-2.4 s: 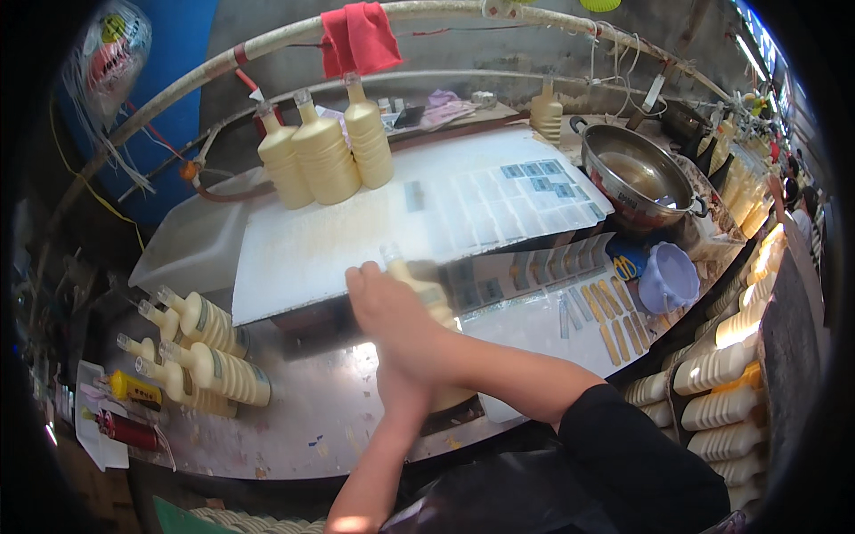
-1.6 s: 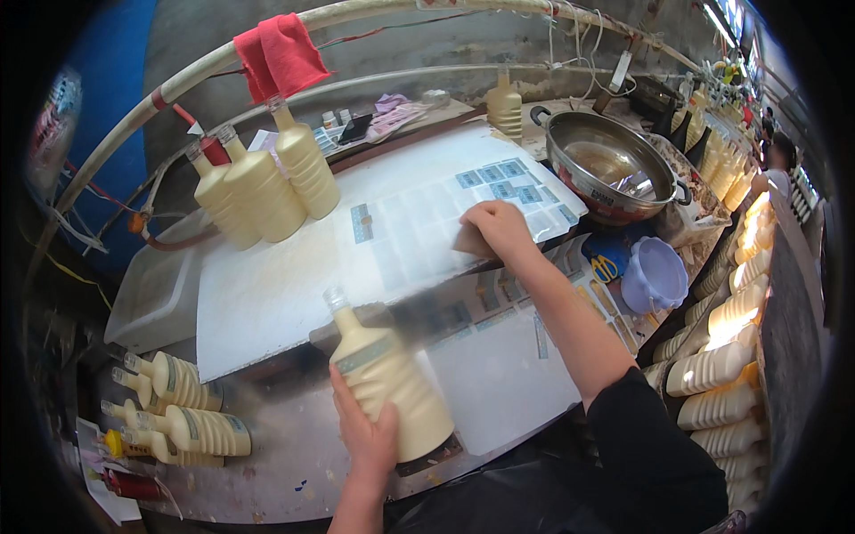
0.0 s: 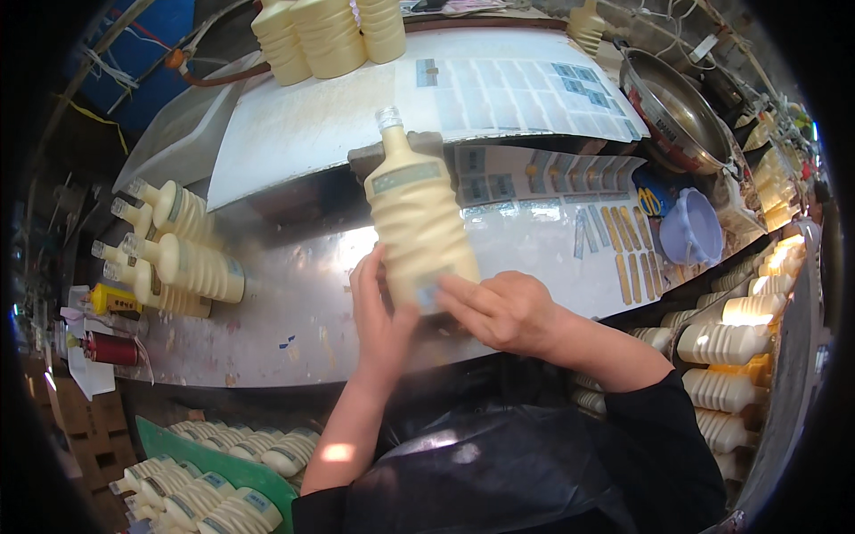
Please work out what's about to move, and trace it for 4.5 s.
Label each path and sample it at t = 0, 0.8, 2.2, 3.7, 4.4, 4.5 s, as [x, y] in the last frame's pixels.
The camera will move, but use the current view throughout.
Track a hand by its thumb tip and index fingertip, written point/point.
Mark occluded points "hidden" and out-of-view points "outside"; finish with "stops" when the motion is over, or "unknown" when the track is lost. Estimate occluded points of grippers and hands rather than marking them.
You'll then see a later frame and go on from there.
flat brown scraper: hidden [483, 344] [488, 341] [456, 249] [461, 272] [461, 276]
left hand: [425, 300]/[380, 248] [416, 288]/[379, 247] [426, 298]/[381, 249] [430, 291]/[380, 245] [383, 279]/[379, 250] [408, 283]/[381, 250]
right hand: [462, 310]/[446, 292] [449, 289]/[474, 240] [452, 283]/[472, 246] [467, 259]/[458, 235] [442, 320]/[437, 305] [466, 280]/[475, 256]

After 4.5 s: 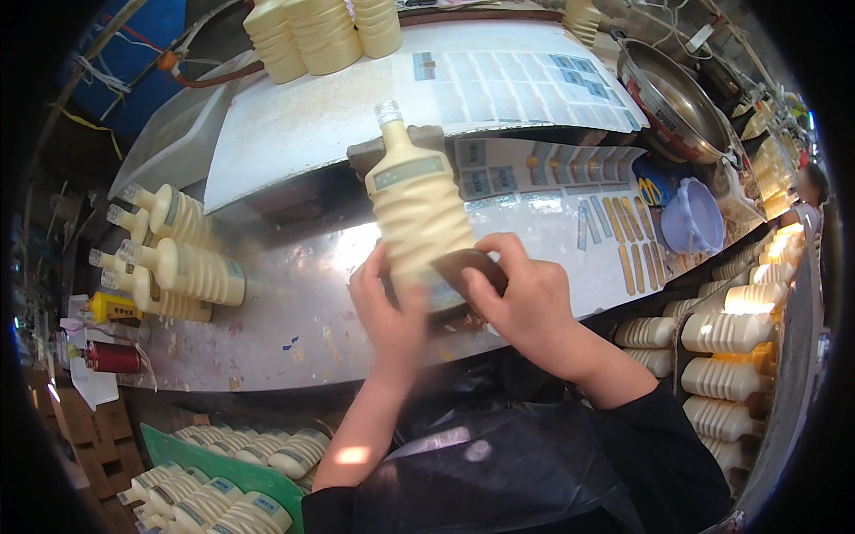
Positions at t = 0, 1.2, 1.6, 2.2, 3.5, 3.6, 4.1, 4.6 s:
cream ribbed bottle: [422, 220] [426, 222] [426, 220] [422, 220] [426, 230] [428, 230] [441, 248] [242, 338]
flat brown scraper: [466, 271] hidden hidden [486, 286] [452, 194] [470, 195] [497, 205] [533, 173]
blue barcode label: [442, 287] [443, 284] [445, 282] [445, 285] [445, 297] [447, 299] [465, 317] hidden
left hand: [412, 279]/[383, 247] [380, 274]/[383, 252] [373, 278]/[384, 254] [423, 273]/[380, 251] [380, 179]/[360, 170] [374, 183]/[366, 173] [414, 163]/[412, 161] [201, 310]/[206, 305]
right hand: [471, 275]/[479, 250] [427, 354]/[422, 347] [441, 330]/[433, 314] [490, 273]/[499, 257] [458, 166]/[466, 157] [473, 171]/[478, 164] [502, 178]/[500, 165] [539, 153]/[525, 144]

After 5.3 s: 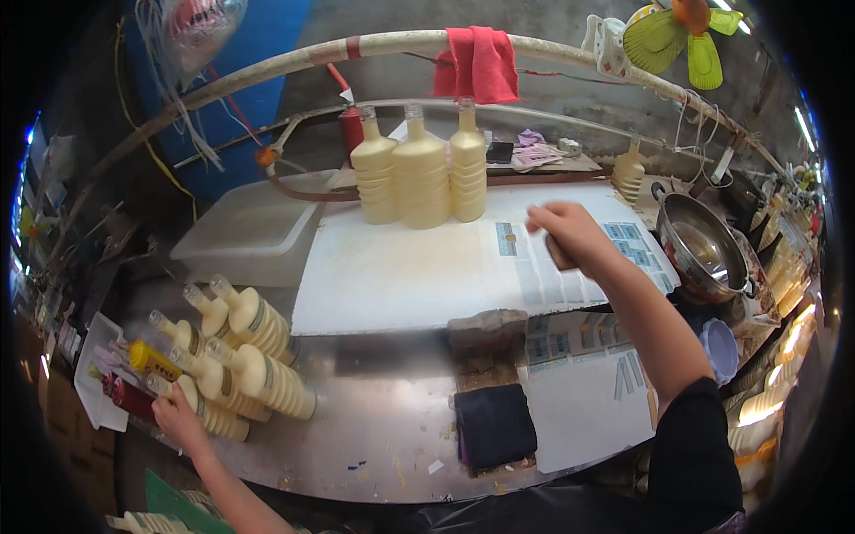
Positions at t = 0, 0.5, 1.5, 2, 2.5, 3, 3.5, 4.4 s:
cream ribbed bottle: [468, 172] [467, 178] [490, 377] [463, 392] [455, 378] [473, 338] hidden hidden
flat brown scraper: [558, 252] [470, 148] [573, 368] [589, 445] [571, 493] [575, 515] [579, 508] [581, 509]
left hand: [175, 383]/[169, 392] [158, 412]/[135, 409] [503, 389]/[466, 351] [476, 397]/[437, 360] [473, 392]/[430, 345] [468, 366]/[439, 323] [465, 356]/[441, 311] [476, 376]/[449, 324]
right hand: [529, 210]/[533, 229] [453, 126]/[468, 123] [528, 326]/[530, 316] [574, 404]/[568, 402] [572, 453]/[573, 445] [583, 481]/[588, 473] [588, 479]/[593, 470] [589, 477]/[592, 469]

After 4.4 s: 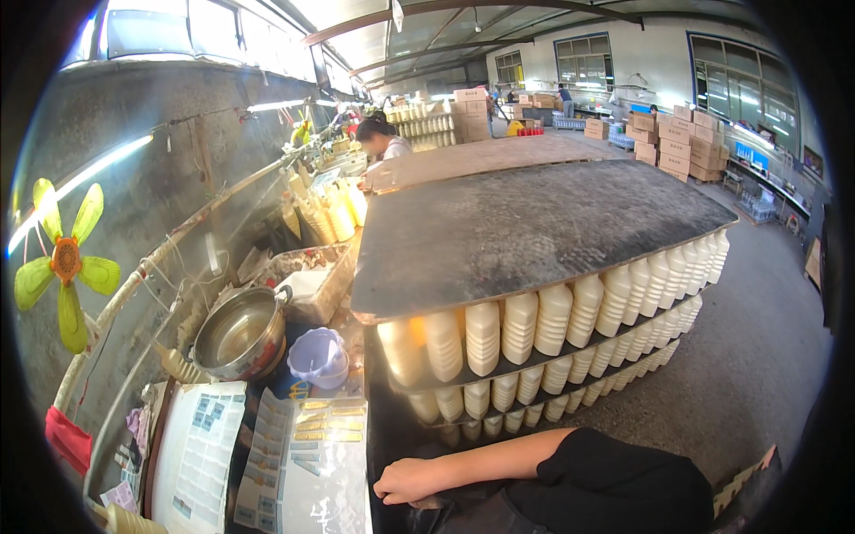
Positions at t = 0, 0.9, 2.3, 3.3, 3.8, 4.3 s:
flat brown scraper: [427, 503] [437, 499] [315, 398] [340, 349] [333, 360] [359, 479]
right hand: [388, 502]/[385, 495] [401, 496]/[399, 493] [289, 389]/[292, 387] [320, 351]/[323, 349] [307, 351]/[312, 347] [325, 482]/[322, 480]

